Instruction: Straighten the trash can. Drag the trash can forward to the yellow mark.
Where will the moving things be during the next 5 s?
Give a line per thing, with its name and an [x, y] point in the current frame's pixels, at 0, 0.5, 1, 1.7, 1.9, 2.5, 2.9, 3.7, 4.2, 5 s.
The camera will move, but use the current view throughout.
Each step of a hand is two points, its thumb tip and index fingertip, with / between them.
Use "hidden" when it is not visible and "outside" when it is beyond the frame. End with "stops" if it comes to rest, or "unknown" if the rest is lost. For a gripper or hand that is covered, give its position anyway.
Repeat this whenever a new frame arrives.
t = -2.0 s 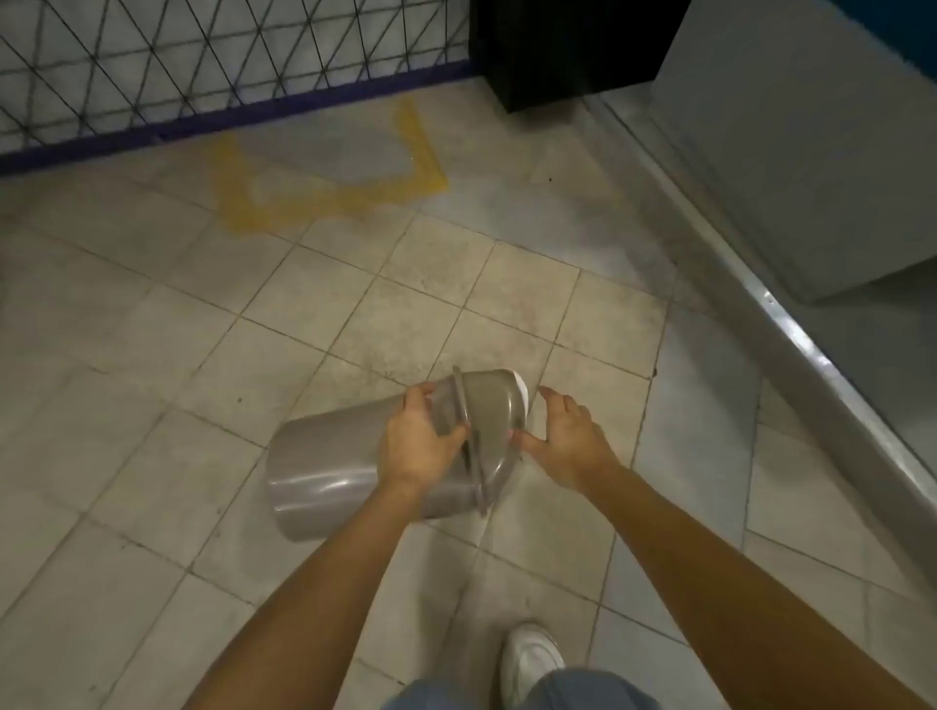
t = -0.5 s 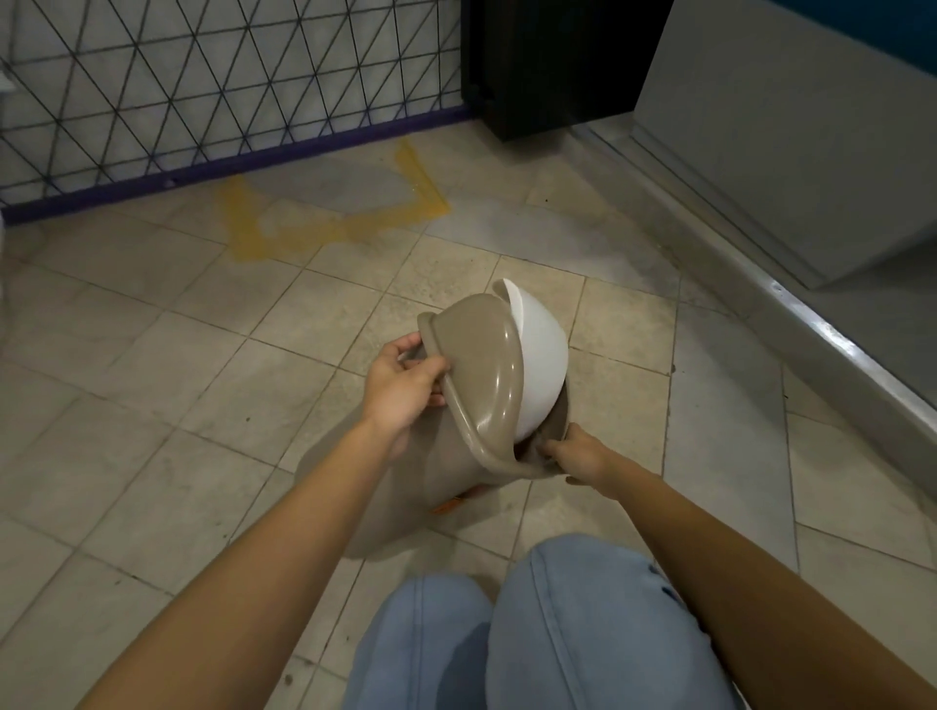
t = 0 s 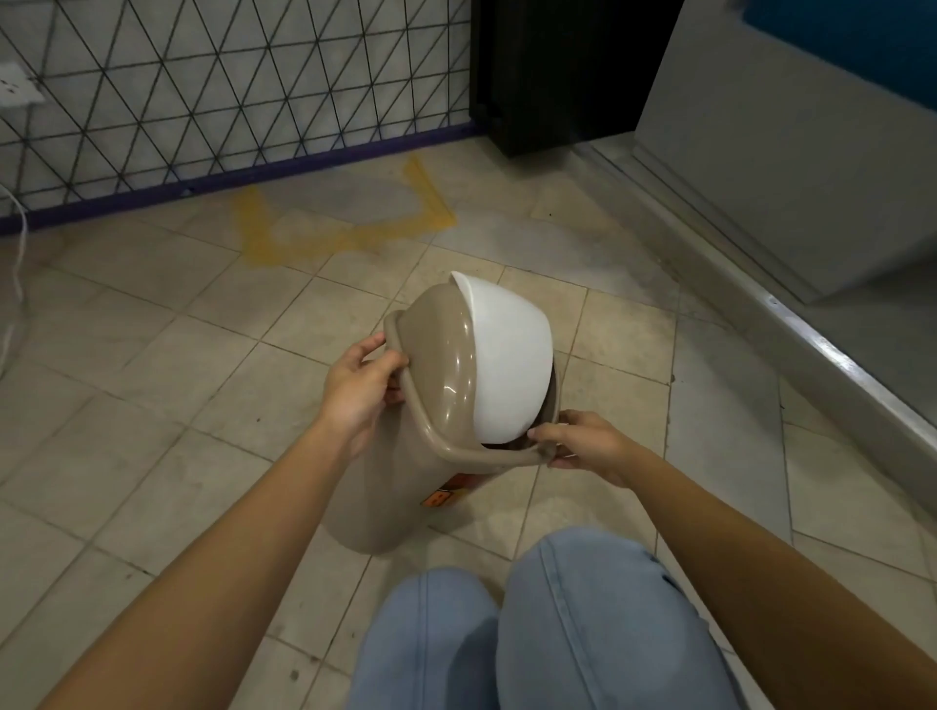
beige trash can with white swing lid: [451, 403] [446, 386] [435, 389] [429, 383] [423, 371] [407, 320] [397, 286] [374, 250] [369, 225] [361, 205]
left hand: [405, 357]/[391, 333] [366, 376]/[363, 349] [341, 394]/[336, 368] [431, 455]/[334, 360] [427, 441]/[330, 348] [395, 373]/[336, 319] [385, 333]/[330, 288] [363, 290]/[312, 247] [360, 264]/[312, 223] [342, 233]/[289, 229]
right hand: [527, 433]/[536, 429] [518, 409]/[542, 383] [492, 420]/[524, 380] [477, 444]/[506, 314] [473, 431]/[500, 308] [449, 364]/[474, 283] [438, 325]/[458, 254] [413, 284]/[431, 219] [409, 259]/[426, 197] [390, 226]/[420, 193]

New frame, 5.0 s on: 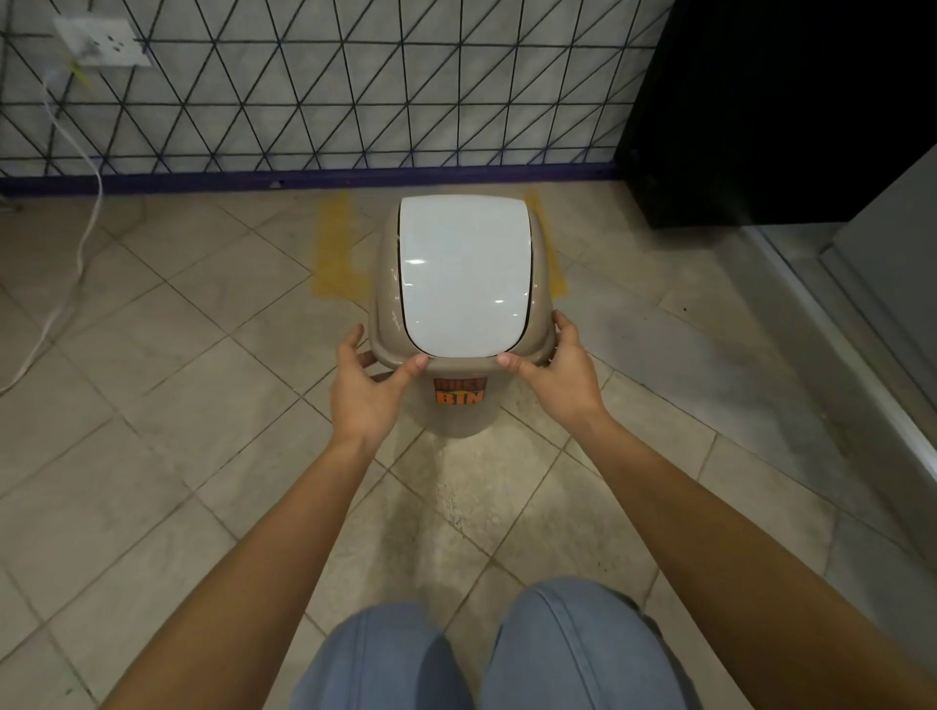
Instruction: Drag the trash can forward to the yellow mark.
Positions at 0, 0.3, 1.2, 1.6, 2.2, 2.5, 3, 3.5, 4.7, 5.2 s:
beige trash can with white swing lid: [461, 312] [459, 294] [448, 226] [443, 194] [444, 174] [443, 163] [434, 138] [428, 124] [432, 93] [432, 96]
left hand: [426, 352]/[359, 318] [424, 332]/[361, 304] [418, 259]/[363, 236] [415, 224]/[368, 200] [427, 204]/[381, 159] [427, 195]/[380, 147] [419, 164]/[376, 110] [415, 150]/[372, 97] [419, 112]/[384, 90] [418, 116]/[386, 89]
right hand: [494, 355]/[544, 305] [491, 333]/[538, 286] [478, 261]/[523, 225] [471, 229]/[515, 197] [468, 216]/[507, 157] [467, 202]/[505, 147] [461, 172]/[491, 120] [452, 156]/[483, 105] [456, 120]/[484, 74] [457, 119]/[486, 75]

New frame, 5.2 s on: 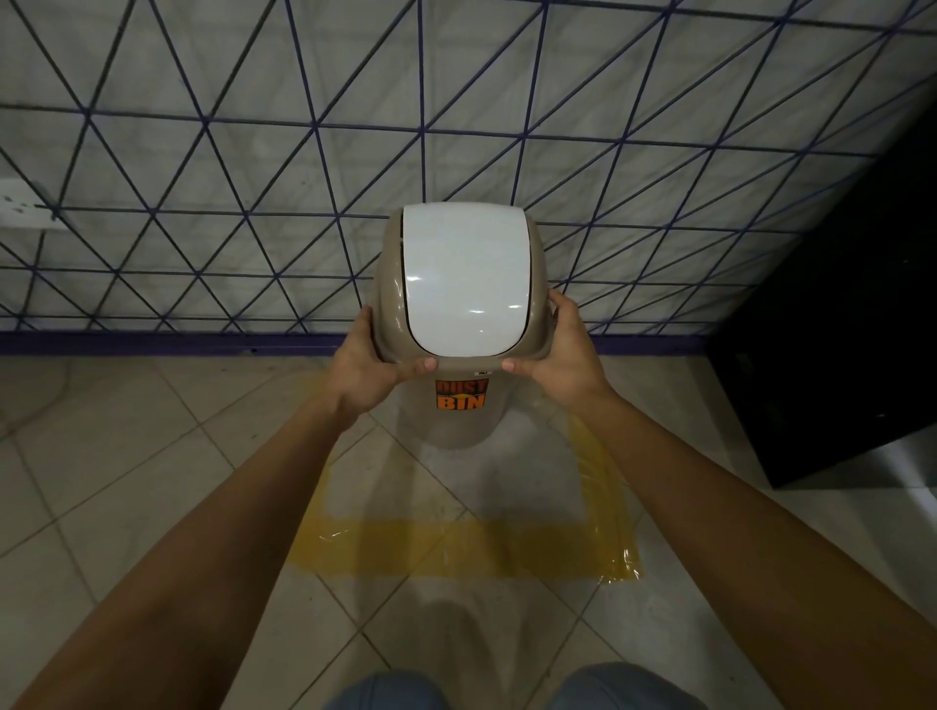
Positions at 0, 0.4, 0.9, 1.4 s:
left hand: [436, 362]/[391, 300] [438, 362]/[395, 301] [442, 364]/[394, 280] [435, 340]/[381, 278]

